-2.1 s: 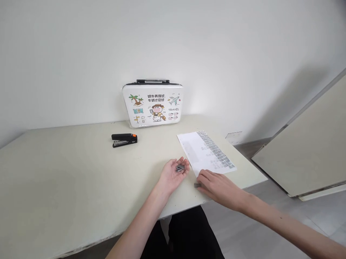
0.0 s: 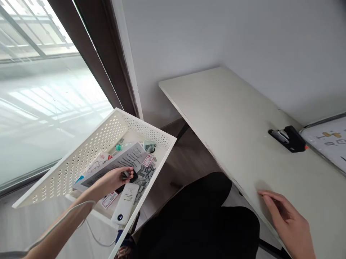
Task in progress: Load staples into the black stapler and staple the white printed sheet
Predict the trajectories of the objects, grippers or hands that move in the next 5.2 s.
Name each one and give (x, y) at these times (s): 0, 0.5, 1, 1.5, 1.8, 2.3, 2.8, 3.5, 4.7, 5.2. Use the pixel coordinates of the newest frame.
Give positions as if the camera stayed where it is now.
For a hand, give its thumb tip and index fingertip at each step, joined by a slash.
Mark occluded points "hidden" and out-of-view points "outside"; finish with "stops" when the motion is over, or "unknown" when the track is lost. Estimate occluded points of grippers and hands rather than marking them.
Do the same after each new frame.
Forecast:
red and white staple box: (109, 199) (109, 199) (109, 195) (140, 166) (144, 161) (150, 155) (121, 139) (132, 132) (132, 132) hidden
red and white staple box: (148, 160) (148, 160) (148, 160) (148, 160) (148, 160) (148, 160) (148, 160) (147, 149) (296, 189) (316, 188)
left hand: (133, 168)/(132, 171) (130, 179)/(127, 185) (111, 195)/(110, 193) (141, 168)/(137, 166) (152, 158)/(151, 156) (153, 158)/(149, 157) (140, 149)/(139, 145) (149, 153)/(145, 149) (292, 192)/(296, 187) (317, 195)/(325, 191)
right hand: (266, 199)/(262, 196) (266, 199)/(263, 197) (267, 200)/(263, 197) (266, 199)/(262, 196) (267, 200)/(262, 196) (265, 199)/(263, 196) (266, 199)/(262, 195) (267, 198)/(261, 194) (328, 207)/(308, 199) (332, 200)/(306, 186)

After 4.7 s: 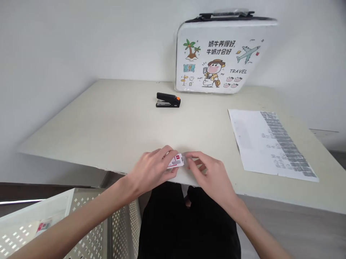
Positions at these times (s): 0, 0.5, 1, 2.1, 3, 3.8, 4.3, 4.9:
red and white staple box: (175, 160) (178, 152) (185, 148) (184, 152) (184, 155) (185, 157) (182, 157) (180, 158)
left hand: (175, 165)/(177, 157) (179, 157)/(183, 148) (186, 158)/(185, 141) (178, 158)/(180, 145) (179, 163)/(180, 150) (182, 163)/(184, 153) (183, 161)/(183, 154) (182, 162)/(182, 155)
right hand: (189, 160)/(185, 161) (189, 152)/(182, 149) (199, 147)/(193, 146) (208, 157)/(201, 154) (209, 154)/(209, 149) (207, 154)/(205, 149) (203, 156)/(201, 156) (200, 154)/(198, 160)

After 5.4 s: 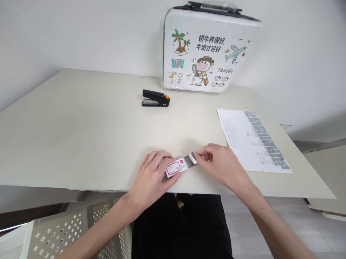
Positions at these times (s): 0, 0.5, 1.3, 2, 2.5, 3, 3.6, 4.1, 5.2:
silver staple strip: (192, 158) (194, 134) stops
right hand: (198, 156)/(200, 163) (198, 142)/(196, 143) (194, 162)/(194, 168) (196, 160)/(195, 167) (193, 159)/(196, 165) (194, 160)/(195, 167) (192, 160)/(194, 161) (190, 162)/(194, 166) (184, 165)/(190, 172)

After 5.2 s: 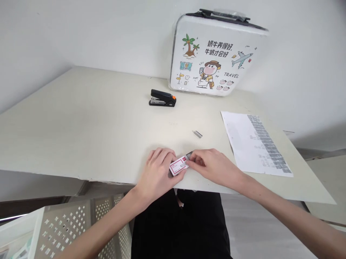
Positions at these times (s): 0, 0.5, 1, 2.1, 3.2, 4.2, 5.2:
red and white staple box: (179, 165) (180, 166) (180, 165) (182, 163) outside hidden hidden
silver staple strip: hidden hidden (196, 146) (190, 141) stops
left hand: (183, 167)/(179, 163) (181, 168)/(178, 164) (182, 167)/(178, 164) (181, 172)/(180, 161) outside unknown
right hand: (189, 161)/(194, 169) (196, 158)/(200, 164) (203, 147)/(206, 152) (201, 159)/(194, 162) (160, 256)/(153, 251) (220, 173)/(211, 178) (222, 123)/(217, 126)

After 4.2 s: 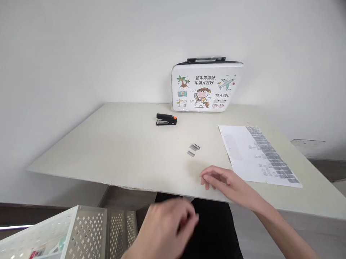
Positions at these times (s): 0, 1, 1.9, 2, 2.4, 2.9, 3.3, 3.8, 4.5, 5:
black stapler: (167, 119) (167, 119) (167, 119) (167, 119) (165, 117) (165, 118) (156, 116) stops
white printed sheet: (257, 153) (257, 153) (257, 153) (257, 153) (257, 153) (257, 153) (257, 153) (257, 153) (257, 153) (248, 151)
silver staple strip: (196, 146) (196, 146) (196, 146) (196, 146) (196, 146) (196, 146) hidden hidden (172, 120) (173, 118)
silver staple strip: (191, 153) (191, 153) (191, 153) (191, 153) (191, 153) (191, 153) hidden hidden (172, 123) (173, 122)
right hand: (205, 175)/(202, 181) (215, 135)/(213, 138) (218, 138)/(215, 139) (218, 138)/(215, 139) (218, 139)/(215, 139) (217, 138)/(215, 139) (180, 143)/(178, 136) (173, 118)/(170, 115) (180, 115)/(177, 113) (255, 143)/(251, 135)

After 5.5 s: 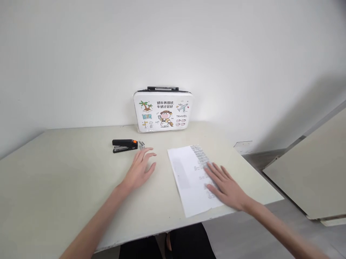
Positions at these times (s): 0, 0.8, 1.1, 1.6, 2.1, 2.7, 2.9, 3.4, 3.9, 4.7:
black stapler: (125, 145) (125, 145) (125, 145) (125, 145) (125, 145) (125, 145) (125, 145) (125, 145) (125, 145) (138, 139)
white printed sheet: (196, 178) (123, 201) (121, 203) (121, 199) stops
left hand: (154, 163)/(157, 157) (142, 177)/(143, 165) (136, 174)/(137, 163) (104, 161)/(107, 160) (106, 161)/(109, 161) (107, 161)/(109, 161) (107, 161)/(109, 162) (107, 161)/(109, 161) (107, 157)/(109, 156) (134, 142)/(132, 137)
right hand: (208, 186)/(204, 168) (141, 208)/(144, 184) (175, 191)/(171, 175) (189, 156)/(188, 150) stops

